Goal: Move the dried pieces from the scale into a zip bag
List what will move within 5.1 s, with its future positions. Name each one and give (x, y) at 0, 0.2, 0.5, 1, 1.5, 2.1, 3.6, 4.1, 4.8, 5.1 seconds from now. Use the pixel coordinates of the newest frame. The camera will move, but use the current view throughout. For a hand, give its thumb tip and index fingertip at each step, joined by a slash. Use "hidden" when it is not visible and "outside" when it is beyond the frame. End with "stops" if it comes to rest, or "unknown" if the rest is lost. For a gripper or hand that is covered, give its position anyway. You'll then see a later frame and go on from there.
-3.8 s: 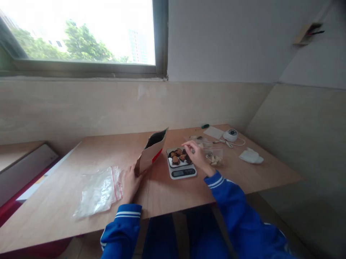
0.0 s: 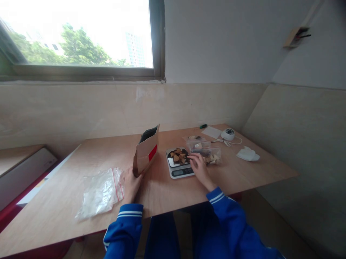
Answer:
clear zip bag with red seal: (100, 192) (100, 192) (100, 192) (100, 192) (103, 191) (163, 172) (171, 174) (166, 177) (167, 181) (168, 181)
clear zip bag with red seal: hidden hidden hidden hidden hidden (154, 170) (139, 193) stops
right hand: (192, 160)/(188, 158) (198, 163)/(193, 162) (201, 166)/(196, 166) (204, 167)/(199, 167) (205, 167)/(200, 168) (163, 187)/(159, 183) (190, 160)/(185, 157) (183, 162)/(183, 156) (189, 159)/(187, 154) (180, 161)/(180, 154)

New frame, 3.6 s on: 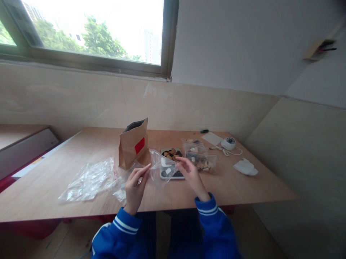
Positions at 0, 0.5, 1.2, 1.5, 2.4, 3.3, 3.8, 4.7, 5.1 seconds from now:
clear zip bag with red seal: (157, 173) (151, 175) (153, 180) stops
left hand: (147, 173)/(149, 165) (146, 166)/(146, 174) (149, 167)/(150, 171) (149, 166)/(151, 169) (144, 167)/(145, 172) (145, 166)/(145, 171) (145, 166)/(145, 171) (142, 169)/(144, 172) (142, 170)/(143, 172)
right hand: (180, 162)/(177, 158) (175, 164)/(176, 157) (181, 161)/(181, 156) (170, 161)/(172, 154) (175, 158)/(175, 152) (182, 159)/(178, 156) (184, 155)/(182, 152) (155, 173)/(152, 167) (169, 156)/(165, 153)

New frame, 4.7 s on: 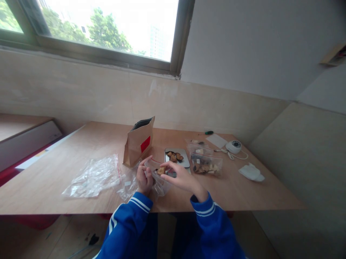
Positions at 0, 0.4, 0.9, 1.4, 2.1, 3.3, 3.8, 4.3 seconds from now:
bunch of brown dried pieces: (174, 157) (174, 157) (175, 156) (177, 157) (175, 154) (172, 153) (172, 154) (160, 180)
right hand: (162, 175)/(159, 168) (176, 158)/(172, 153) (174, 159)/(177, 153) (184, 161)/(182, 157) (177, 158)/(178, 154) (173, 153)/(173, 152) (170, 155)/(168, 152) (169, 152)/(171, 148)

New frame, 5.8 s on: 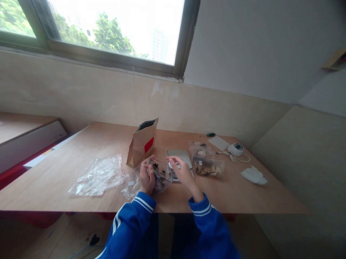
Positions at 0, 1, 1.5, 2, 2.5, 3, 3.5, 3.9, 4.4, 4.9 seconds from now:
clear zip bag with red seal: (160, 178) (169, 173) (172, 180) (173, 187) (177, 185) (176, 186) (177, 186) (176, 186) stops
bunch of brown dried pieces: (161, 181) (170, 176) (171, 183) (172, 191) (176, 189) (175, 190) stops
left hand: (150, 166)/(153, 167) (154, 164)/(149, 161) (159, 170)/(161, 174) (161, 171)/(161, 174) (163, 174)/(163, 176) (162, 175)/(161, 174) (162, 174)/(161, 174) (164, 176)/(164, 175) (163, 176)/(162, 176) (163, 176)/(161, 176)
right hand: (170, 159)/(166, 159) (183, 172)/(179, 163) (189, 173)/(185, 172) (191, 175)/(188, 173) (194, 176)/(191, 175) (194, 176)/(191, 174) (194, 176)/(191, 175) (191, 177)/(187, 177) stops

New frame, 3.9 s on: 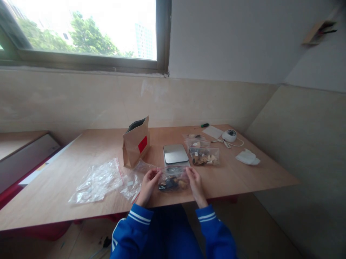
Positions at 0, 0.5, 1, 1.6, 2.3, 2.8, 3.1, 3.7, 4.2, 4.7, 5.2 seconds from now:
clear zip bag with red seal: (174, 180) (173, 182) (173, 181) (172, 183) (173, 183) (172, 184) (172, 184) (173, 184) (173, 185) (173, 184) (168, 185)
bunch of brown dried pieces: (172, 184) (173, 185) (172, 185) (172, 188) (172, 188) (171, 188) (171, 188) (172, 188) (172, 189) (173, 188) (168, 190)
left hand: (161, 172)/(161, 171) (160, 172)/(160, 172) (160, 173)/(159, 173) (161, 175)/(163, 175) (161, 175)/(163, 174) (161, 175)/(161, 175) (161, 175)/(161, 175) (166, 176)/(166, 173) (164, 176)/(164, 178) (166, 176)/(166, 173) (161, 176)/(162, 174)
right hand: (187, 169)/(184, 170) (186, 170)/(185, 169) (187, 170)/(185, 170) (182, 173)/(181, 172) (184, 172)/(182, 171) (183, 172)/(182, 172) (183, 172)/(182, 172) (181, 173)/(180, 172) (180, 174)/(179, 174) (180, 173)/(180, 174) (172, 173)/(173, 174)

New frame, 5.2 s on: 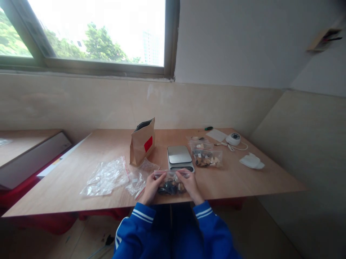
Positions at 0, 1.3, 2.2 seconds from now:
right hand: (176, 172)/(176, 173) (173, 175)/(174, 174) (188, 169)/(181, 173)

